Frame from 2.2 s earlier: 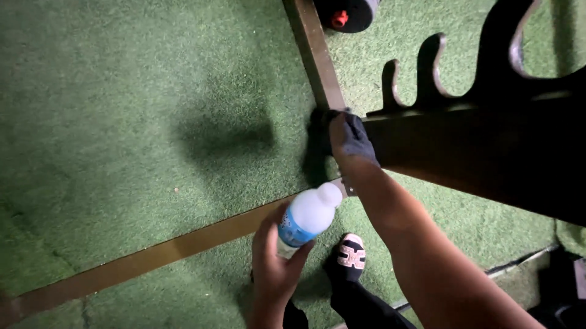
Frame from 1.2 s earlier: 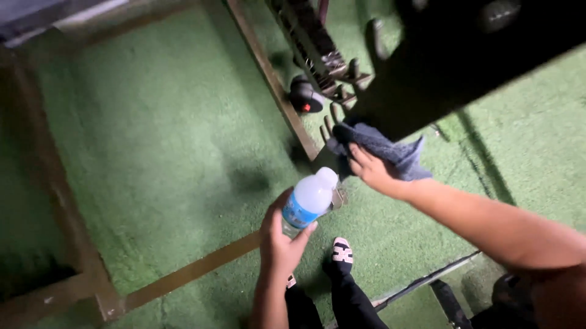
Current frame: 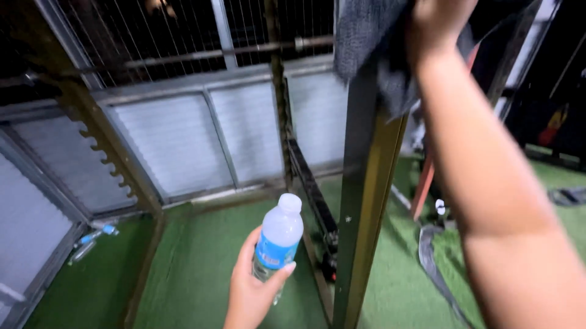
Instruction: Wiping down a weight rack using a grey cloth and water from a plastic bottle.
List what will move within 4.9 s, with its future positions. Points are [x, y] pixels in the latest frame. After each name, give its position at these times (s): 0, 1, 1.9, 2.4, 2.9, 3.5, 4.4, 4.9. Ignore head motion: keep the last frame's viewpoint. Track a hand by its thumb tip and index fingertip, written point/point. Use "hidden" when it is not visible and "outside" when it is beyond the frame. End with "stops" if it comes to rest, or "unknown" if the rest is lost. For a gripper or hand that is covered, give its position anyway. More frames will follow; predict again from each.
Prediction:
plastic water bottle with blue label: [277, 240] [299, 196] [291, 171] [292, 178] [291, 197] [290, 260] outside outside
grey cloth: [380, 46] outside [350, 100] [342, 143] [332, 61] [346, 234] [343, 326] outside
left hand: [291, 266]/[265, 228] [320, 218]/[276, 177] [316, 187]/[269, 141] [311, 194]/[274, 156] [314, 213]/[271, 175] [306, 281]/[273, 250] outside/[280, 328] outside
right hand: [406, 10]/outside outside unknown

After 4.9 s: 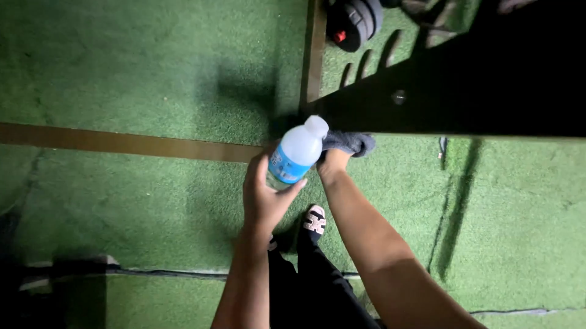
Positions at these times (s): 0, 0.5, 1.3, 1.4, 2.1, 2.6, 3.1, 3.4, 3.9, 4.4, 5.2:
plastic water bottle with blue label: [294, 157] [294, 152] [310, 169] [320, 173] hidden hidden hidden hidden hidden hidden hidden
grey cloth: [348, 143] [341, 139] [389, 132] [403, 130] hidden hidden hidden hidden hidden hidden hidden
left hand: [304, 180]/[277, 145] [302, 173]/[281, 141] [318, 196]/[289, 154] [327, 203]/[295, 158] unknown
right hand: [343, 127]/[338, 121] [335, 124]/[325, 122] [414, 105]/[405, 90] [425, 104]/[420, 86] unknown

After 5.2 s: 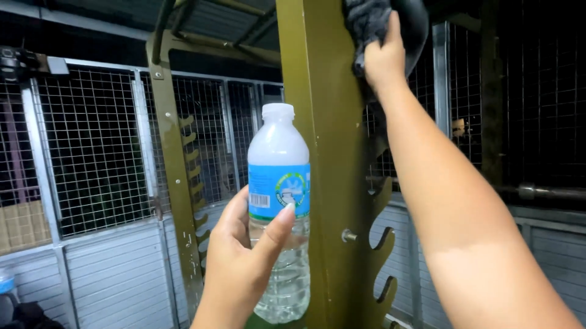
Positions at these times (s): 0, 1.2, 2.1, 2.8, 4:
plastic water bottle with blue label: [279, 210] [272, 218] [274, 245] [262, 262] outside
grey cloth: [380, 32] [335, 123] [332, 158] [319, 218] [339, 251]
left hand: [286, 210]/[279, 179] [285, 221]/[274, 196] [285, 252]/[271, 222] [276, 272]/[258, 242] outside/[272, 306]
right hand: [371, 33]/[387, 5] [318, 140]/[326, 119] [326, 176]/[335, 143] [319, 239]/[325, 210] [337, 279]/[347, 244]

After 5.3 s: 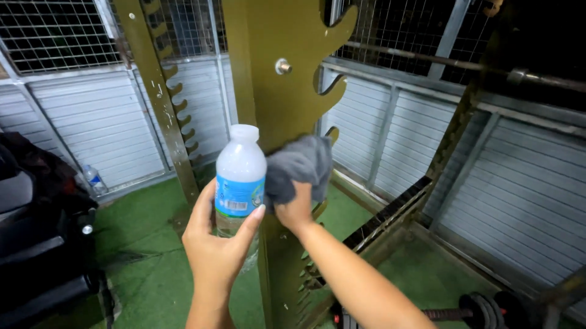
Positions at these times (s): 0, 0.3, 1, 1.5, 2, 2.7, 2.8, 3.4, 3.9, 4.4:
plastic water bottle with blue label: [240, 196] [245, 204] [227, 220] [223, 241] [232, 258] [236, 262] [239, 265] [238, 267] [240, 273] [243, 277]
grey cloth: [299, 169] [341, 123] [324, 171] [315, 214] [327, 206] [336, 214] [329, 213] [354, 204] [311, 258] [332, 233]
left hand: [258, 210]/[220, 180] [260, 220]/[224, 186] [241, 246]/[209, 205] [232, 267]/[206, 225] [237, 288]/[217, 242] [244, 290]/[223, 250] [245, 292]/[224, 251] [245, 296]/[225, 255] [246, 299]/[227, 259] [248, 304]/[230, 263]
right hand: [277, 184]/[282, 163] [324, 139]/[344, 119] [304, 170]/[307, 166] [300, 215]/[314, 201] [314, 220]/[325, 206] [322, 210]/[336, 200] [315, 220]/[330, 211] [361, 199]/[387, 186] [279, 276]/[301, 258] [320, 231]/[332, 233]

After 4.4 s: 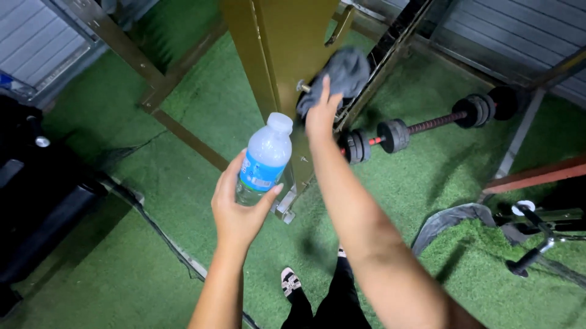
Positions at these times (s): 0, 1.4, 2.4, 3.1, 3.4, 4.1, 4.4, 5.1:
plastic water bottle with blue label: [264, 164] [272, 167] [272, 163] [269, 164] [271, 166] [266, 175] stops
grey cloth: [339, 80] [323, 92] [317, 96] [318, 117] [311, 116] [355, 96] [308, 137] [309, 125]
left hand: [279, 187]/[244, 154] [283, 191]/[255, 159] [287, 179]/[254, 155] [285, 182]/[253, 158] [285, 184]/[255, 159] [277, 192]/[250, 165] stops
right hand: [325, 82]/[337, 81] [324, 106]/[336, 78] [322, 75]/[321, 62] [320, 113]/[323, 100] [307, 126]/[311, 116] [368, 91]/[378, 79] [307, 147]/[319, 131] [311, 137]/[301, 121]

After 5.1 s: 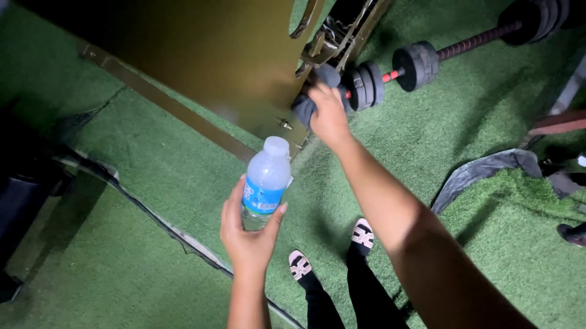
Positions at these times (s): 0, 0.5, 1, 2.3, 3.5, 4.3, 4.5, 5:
plastic water bottle with blue label: [266, 185] [269, 189] [266, 193] [259, 181] [287, 192] [364, 128] [427, 65] outside
grey cloth: [316, 94] [307, 121] [303, 113] [317, 87] [302, 114] [445, 102] [450, 34] outside
left hand: [283, 207]/[243, 178] [283, 211]/[251, 180] [280, 213]/[247, 183] [276, 206]/[242, 175] [301, 215]/[271, 184] [378, 169]/[331, 125] [446, 116]/[385, 49] outside
right hand: [319, 110]/[305, 90] [313, 125]/[307, 120] [295, 132]/[299, 121] [325, 85]/[334, 65] [306, 137]/[304, 126] [469, 125]/[444, 96] [468, 48]/[443, 30] outside

